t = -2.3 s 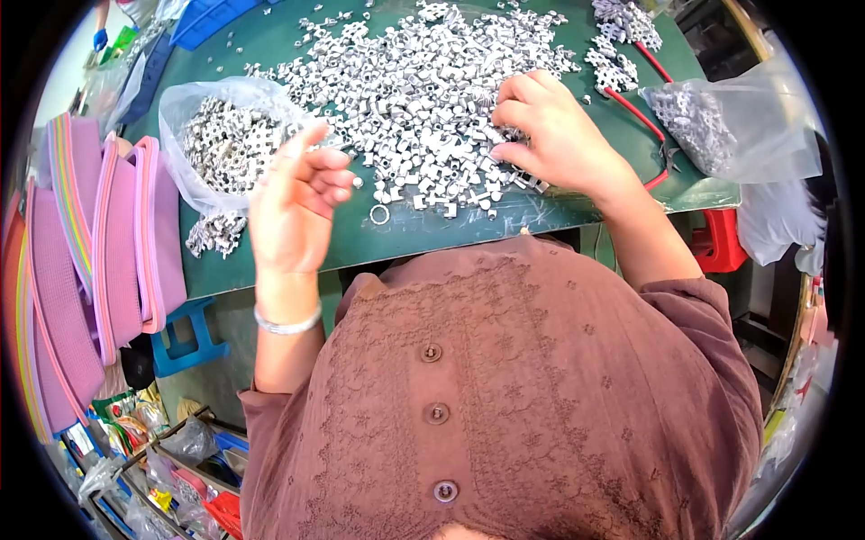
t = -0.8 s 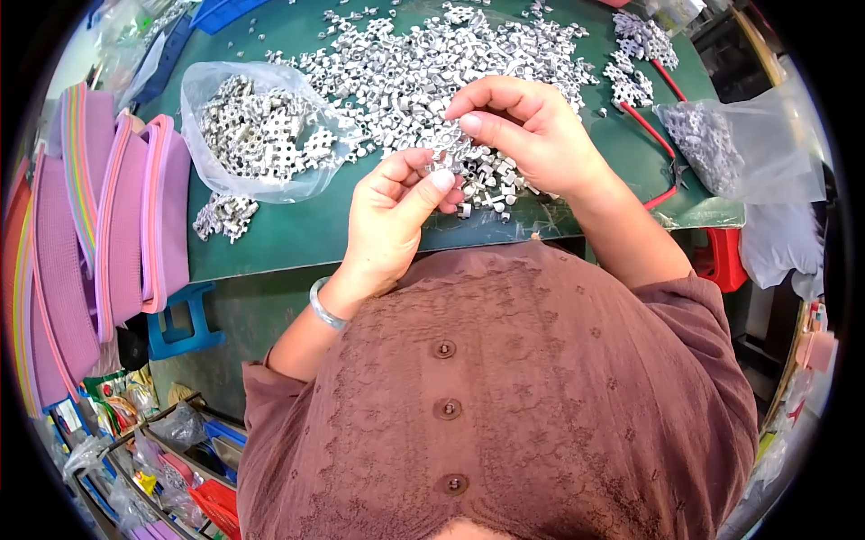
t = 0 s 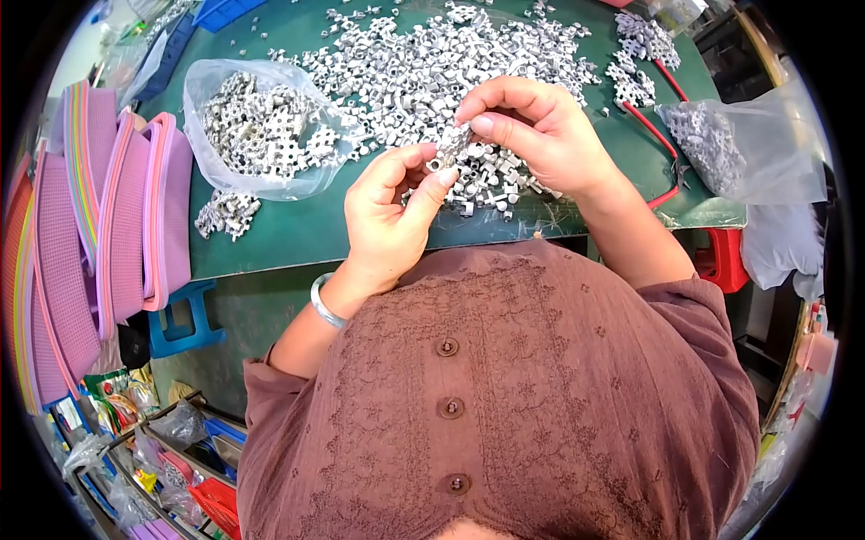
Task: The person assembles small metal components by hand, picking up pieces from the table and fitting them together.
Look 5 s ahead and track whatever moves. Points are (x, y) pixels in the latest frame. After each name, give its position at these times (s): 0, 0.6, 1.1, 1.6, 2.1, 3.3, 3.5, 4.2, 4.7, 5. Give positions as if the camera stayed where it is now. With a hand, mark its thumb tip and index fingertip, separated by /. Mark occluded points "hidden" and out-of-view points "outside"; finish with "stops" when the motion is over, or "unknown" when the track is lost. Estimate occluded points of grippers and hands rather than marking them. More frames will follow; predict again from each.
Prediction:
right hand: (479, 125)/(464, 118) (484, 123)/(467, 120) (475, 115)/(456, 114) (473, 117)/(454, 116) (471, 119)/(453, 117) (465, 116)/(466, 122) (465, 114)/(464, 123) (471, 121)/(463, 122) (459, 129)/(461, 134) (456, 132)/(461, 132)

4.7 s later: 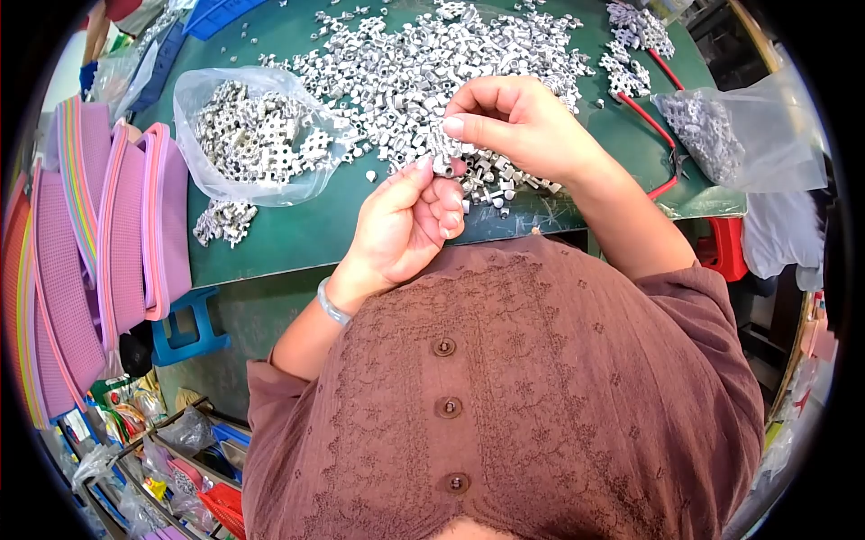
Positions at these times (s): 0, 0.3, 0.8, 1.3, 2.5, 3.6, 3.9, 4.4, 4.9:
small gray metal lattice piece: (443, 151) (441, 155) (440, 148) (379, 136) hidden hidden hidden hidden hidden
clear plastic bag of metal parts: (253, 136) (253, 136) (253, 136) (253, 136) (253, 136) (254, 123) (199, 102) (183, 105) (181, 113)
left hand: (418, 159)/(453, 170) (420, 161)/(455, 174) (417, 158)/(444, 165) (366, 153)/(384, 150) (386, 162)/(396, 148) (287, 153)/(286, 147) (144, 107)/(147, 109) (106, 105)/(108, 105) (220, 159)/(205, 134)
right hand: (450, 128)/(453, 132) (447, 131)/(452, 130) (458, 128)/(455, 129) (485, 138)/(472, 125) (562, 91)/(546, 80) (491, 23)/(477, 13) (456, 11)/outside (389, 9)/(369, 9) (387, 17)/(374, 6)

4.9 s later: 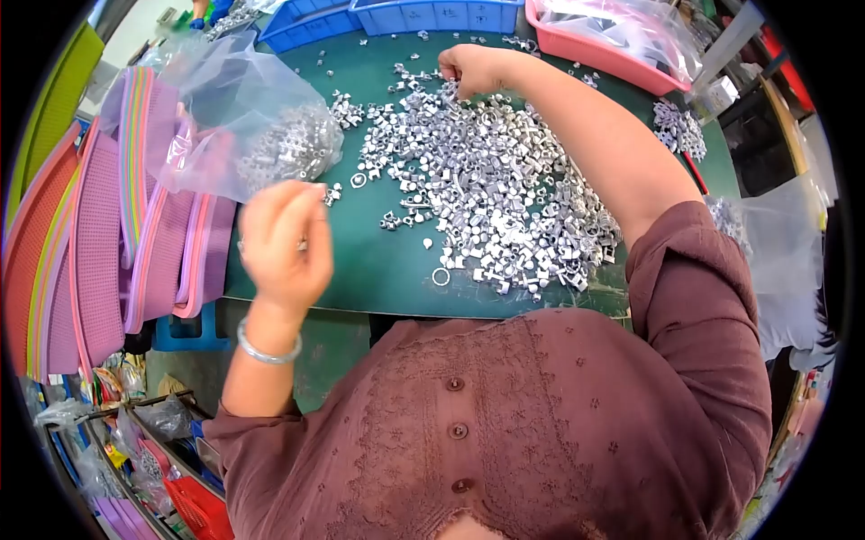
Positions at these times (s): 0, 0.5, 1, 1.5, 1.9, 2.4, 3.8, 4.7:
small gray metal lattice piece: (450, 89) (507, 183) (502, 216) (506, 226) (505, 225) (503, 225) (497, 227) (508, 233)
left hand: (309, 202)/(302, 175) (436, 221)/(434, 201) (495, 241)/(491, 215) (492, 245)/(496, 220) (489, 243)/(490, 223) (477, 236)/(490, 233) (474, 236)/(509, 250) (472, 235)/(498, 238)
right hand: (464, 91)/(454, 76) (525, 183)/(509, 160) (523, 220)/(522, 209) (528, 228)/(531, 221) (525, 225)/(520, 211) (524, 211)/(504, 202) (520, 212)/(507, 209) (521, 210)/(504, 211)

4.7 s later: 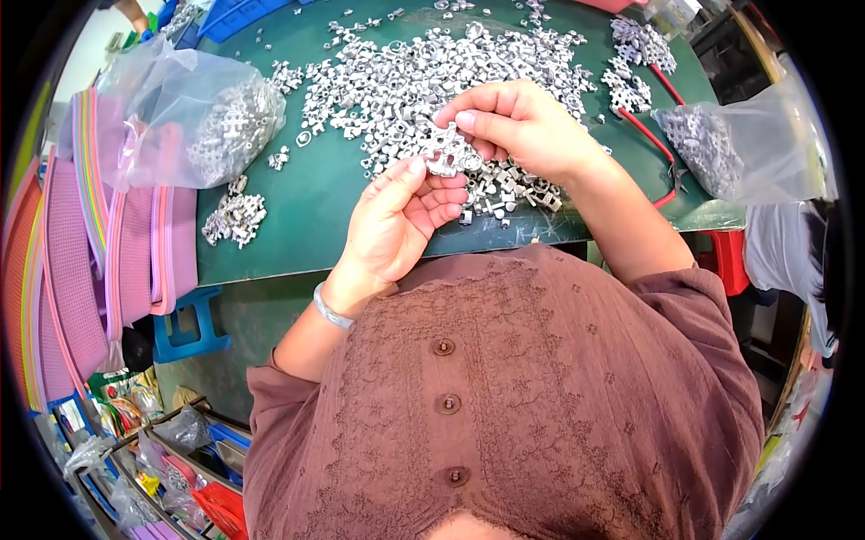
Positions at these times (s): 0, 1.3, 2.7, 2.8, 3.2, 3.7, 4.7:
small gray metal lattice piece: (450, 150) (453, 153) (443, 163) (443, 163) (443, 163) (428, 151) hidden
left hand: (412, 161)/(442, 160) (423, 172)/(443, 161) (410, 164)/(461, 176) (411, 165)/(461, 177) (412, 165)/(461, 181) (396, 168)/(415, 158) (139, 94)/(145, 93)
right hand: (458, 121)/(440, 127) (467, 127)/(439, 129) (452, 136)/(452, 139) (452, 135)/(452, 139) (453, 131)/(454, 143) (467, 127)/(456, 128) (496, 50)/(477, 45)

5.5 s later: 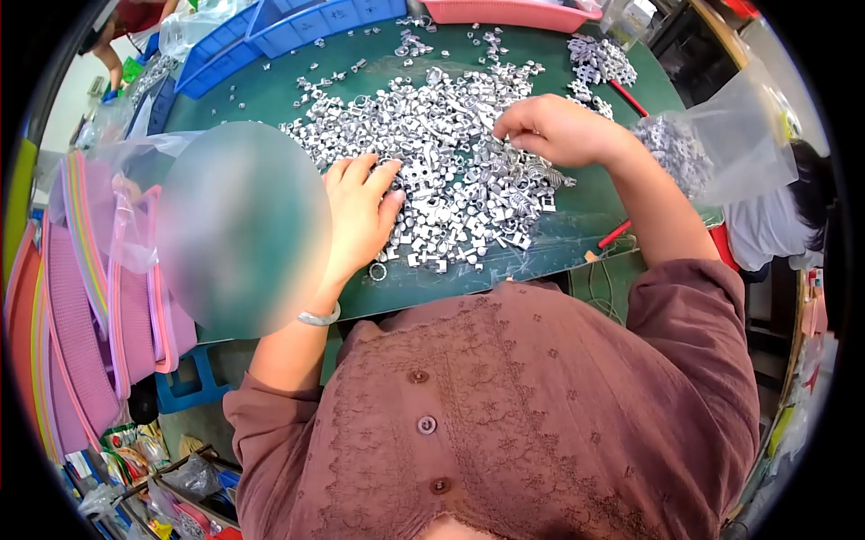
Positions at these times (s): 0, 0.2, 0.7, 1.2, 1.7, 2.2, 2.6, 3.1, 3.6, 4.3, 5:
left hand: (395, 195)/(396, 163) (392, 199)/(396, 172) (393, 216)/(396, 184) (416, 223)/(404, 204) (419, 228)/(409, 214) (409, 216)/(413, 208) stops
right hand: (517, 139)/(502, 132) (528, 154)/(513, 145) (433, 179)/(412, 167) (441, 193)/(440, 184) (447, 196)/(442, 187) (438, 171)/(419, 171) (438, 168)/(415, 170) (433, 172)/(410, 169) (434, 174)/(410, 171) (433, 173)/(413, 172) (431, 174)/(417, 175)

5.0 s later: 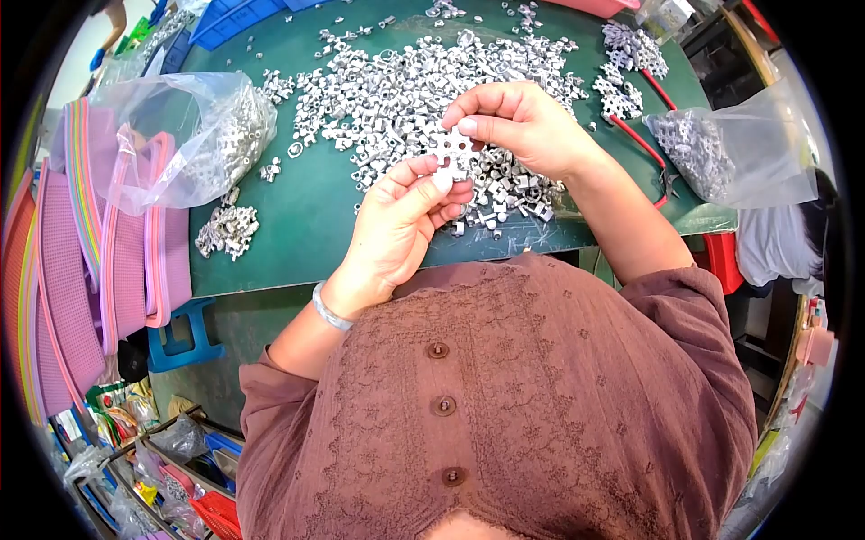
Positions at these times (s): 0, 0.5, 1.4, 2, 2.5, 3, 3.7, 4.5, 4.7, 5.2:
left hand: (439, 174)/(443, 164) (419, 166)/(438, 161) (412, 167)/(441, 173) (425, 169)/(443, 173) (428, 171)/(439, 172) (432, 173)/(441, 171) (444, 191)/(434, 167) (146, 126)/(136, 119) (286, 138)/(273, 113) (424, 188)/(411, 134)
right hand: (463, 127)/(447, 127) (459, 123)/(456, 130) (463, 120)/(453, 130) (467, 121)/(453, 129) (469, 126)/(451, 131) (471, 133)/(454, 133) (476, 147)/(457, 137) (510, 80)/(502, 55) (450, 124)/(426, 78) (486, 158)/(464, 137)

